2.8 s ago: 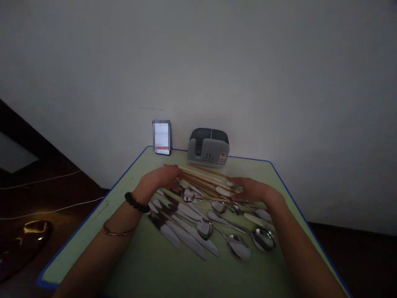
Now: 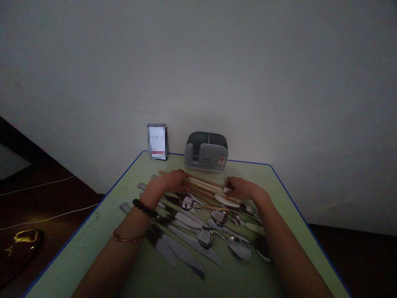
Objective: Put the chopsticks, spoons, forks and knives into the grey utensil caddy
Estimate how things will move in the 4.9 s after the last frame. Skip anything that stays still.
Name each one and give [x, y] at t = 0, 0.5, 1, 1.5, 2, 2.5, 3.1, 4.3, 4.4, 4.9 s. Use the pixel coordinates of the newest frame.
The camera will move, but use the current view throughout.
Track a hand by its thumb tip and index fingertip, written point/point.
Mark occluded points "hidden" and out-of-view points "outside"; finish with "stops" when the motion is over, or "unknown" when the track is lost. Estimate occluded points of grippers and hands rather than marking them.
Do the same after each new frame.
wooden chopstick: [212, 180] [210, 177] [210, 176] [215, 170] [224, 172] [234, 173] [239, 156] [259, 134] [272, 116] [210, 126]
left hand: [188, 190]/[190, 178] [188, 183]/[186, 171] [182, 174]/[183, 175] [188, 170]/[187, 171] [198, 173]/[197, 175] [199, 172]/[197, 172] [198, 170]/[195, 174] [190, 169]/[188, 174] [189, 170]/[186, 175] [184, 184]/[188, 179]
right hand: [229, 194]/[227, 190] [229, 194]/[225, 187] [225, 182]/[225, 183] [241, 174]/[240, 176] [233, 173]/[232, 177] [228, 175]/[225, 177] [238, 155]/[229, 159] [273, 124]/[265, 130] [282, 107]/[273, 114] [207, 126]/[209, 130]

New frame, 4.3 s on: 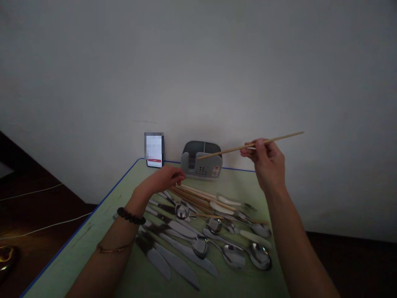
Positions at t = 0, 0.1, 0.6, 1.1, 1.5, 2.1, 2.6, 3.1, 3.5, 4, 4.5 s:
wooden chopstick: [248, 146] [259, 131] [205, 136] stops
wooden chopstick: hidden hidden hidden hidden hidden hidden [197, 191] [197, 191] [194, 190] [194, 190] [196, 183]
left hand: [186, 178]/[184, 182] [184, 179]/[182, 183] [179, 192]/[184, 187] [177, 194]/[182, 189] [177, 193]/[182, 189] [177, 192]/[181, 189] [177, 191]/[181, 188] [165, 183]/[173, 180] [169, 186]/[174, 185] [168, 186]/[172, 186] [180, 169]/[178, 171]
right hand: [259, 137]/[253, 143] [266, 124]/[260, 129] [202, 136]/[204, 140] [204, 141]/[208, 140] [204, 139]/[209, 140] [218, 149]/[216, 150] [212, 190]/[210, 189] [210, 197]/[208, 195] [210, 198]/[209, 195] [210, 199]/[208, 195] [206, 191]/[204, 195]

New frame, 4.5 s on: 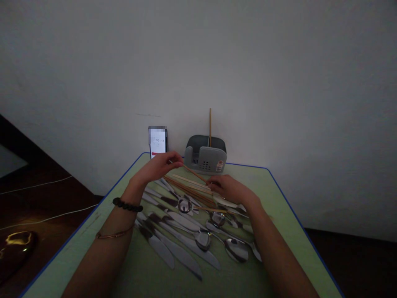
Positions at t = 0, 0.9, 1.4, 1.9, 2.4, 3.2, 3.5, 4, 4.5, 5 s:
wooden chopstick: [200, 176] [205, 176] [207, 177] [208, 178] [213, 179] [232, 171] [244, 176] [247, 178] [233, 168] [230, 176]
left hand: [183, 163]/[181, 165] [186, 170]/[185, 171] [186, 172]/[184, 173] [187, 174]/[184, 175] [189, 176]/[188, 176] [195, 169]/[191, 170] [200, 174]/[195, 175] [196, 175]/[196, 176] [194, 170]/[192, 176] [197, 172]/[191, 179]
right hand: [210, 185]/[207, 190] [215, 182]/[212, 184] [216, 183]/[212, 184] [216, 183]/[213, 185] [214, 180]/[211, 183] [220, 172]/[218, 172] [217, 175]/[214, 176] [217, 176]/[214, 176] [226, 162]/[221, 167] [233, 150]/[232, 154]

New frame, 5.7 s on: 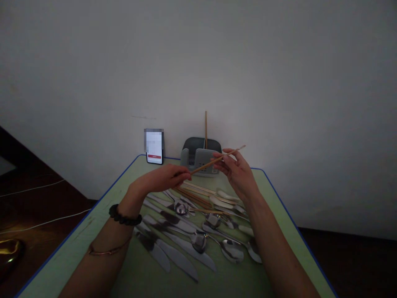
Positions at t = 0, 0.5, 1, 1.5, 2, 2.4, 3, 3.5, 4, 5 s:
wooden chopstick: [209, 164] [214, 160] [235, 149] [229, 120] [211, 133] stops
left hand: [190, 175]/[188, 182] [182, 176]/[183, 180] [185, 159]/[180, 148] [189, 165]/[183, 148] [191, 166]/[185, 151] [190, 167]/[185, 152] [190, 167]/[185, 151] [184, 166]/[178, 150] unknown
right hand: [223, 154]/[225, 151] [239, 147]/[236, 149] [257, 141]/[253, 144] [230, 110]/[230, 114] [211, 137]/[210, 137] [209, 135]/[212, 136] [210, 135]/[211, 138] [220, 149]/[217, 147] [215, 207]/[210, 200] [203, 197]/[204, 197]

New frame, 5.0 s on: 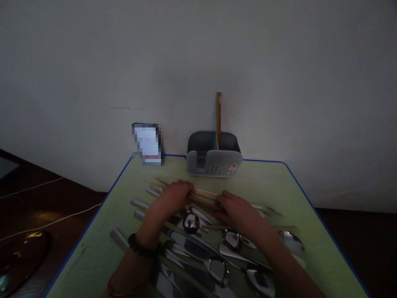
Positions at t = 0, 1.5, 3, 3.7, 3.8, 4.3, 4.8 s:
wooden chopstick: [203, 194] [207, 200] [278, 218] [296, 216] [294, 216] [280, 209] [264, 201]
left hand: [188, 198]/[191, 199] [181, 192]/[180, 193] [215, 202]/[220, 202] [217, 201]/[217, 201] [218, 204]/[217, 204] [211, 192]/[207, 191] [205, 197]/[205, 197]
right hand: [218, 212]/[218, 209] [233, 210]/[236, 219] [237, 207]/[227, 202] [242, 206]/[232, 198] [241, 207]/[231, 199] [246, 202]/[237, 194] [258, 201]/[249, 196]

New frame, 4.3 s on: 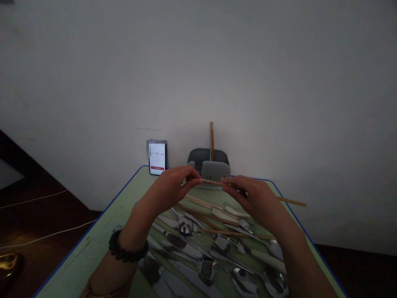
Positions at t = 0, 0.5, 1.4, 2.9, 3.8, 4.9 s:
wooden chopstick: [246, 191] [237, 188] [226, 183] [243, 185] [216, 178] [203, 177]
left hand: [200, 179]/[198, 181] [197, 184]/[197, 188] [191, 180]/[180, 189] [200, 185]/[196, 191] [194, 191]/[194, 196] [188, 183]/[185, 188]
right hand: [224, 187]/[220, 186] [233, 187]/[229, 189] [245, 184]/[242, 190] [235, 170]/[227, 174] [245, 161]/[240, 163] [233, 169]/[228, 172]

